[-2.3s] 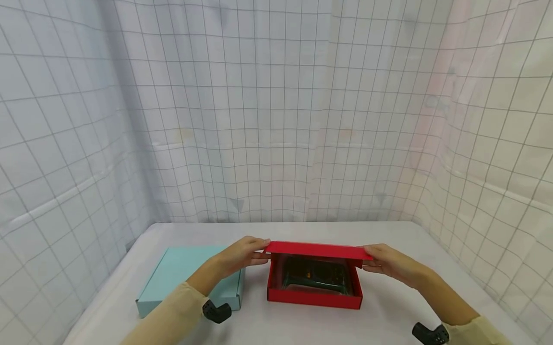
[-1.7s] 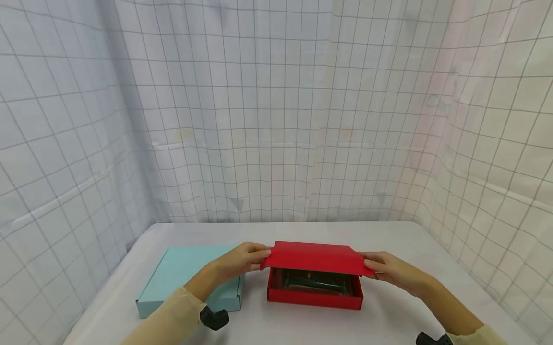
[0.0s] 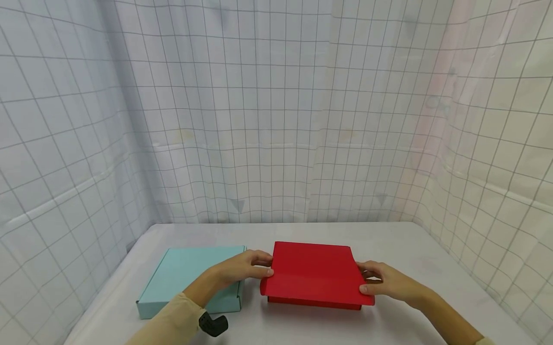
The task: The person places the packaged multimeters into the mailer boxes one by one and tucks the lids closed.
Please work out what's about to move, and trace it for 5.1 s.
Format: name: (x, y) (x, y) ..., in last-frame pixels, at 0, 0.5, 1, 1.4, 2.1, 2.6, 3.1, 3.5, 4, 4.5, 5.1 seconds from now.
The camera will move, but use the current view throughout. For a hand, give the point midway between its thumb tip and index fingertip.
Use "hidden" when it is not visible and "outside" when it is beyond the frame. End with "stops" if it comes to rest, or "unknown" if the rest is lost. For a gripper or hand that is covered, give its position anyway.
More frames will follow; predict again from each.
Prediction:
left hand: (267, 267) (266, 265) (266, 269) (266, 272) (265, 275) (256, 291) (260, 300) (259, 299) (260, 299) (261, 297) (259, 285)
right hand: (348, 274) (348, 275) (347, 276) (343, 276) (326, 282) (326, 286) stops

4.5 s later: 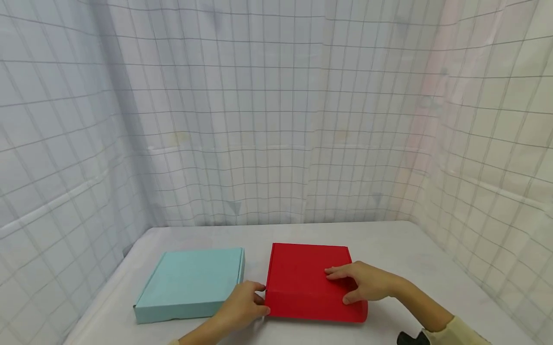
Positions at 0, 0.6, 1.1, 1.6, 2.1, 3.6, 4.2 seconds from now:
left hand: (259, 299) (257, 287) (274, 285) (274, 288) stops
right hand: (324, 288) (324, 288) (323, 287) (332, 286) (349, 288) (353, 308) (353, 311)

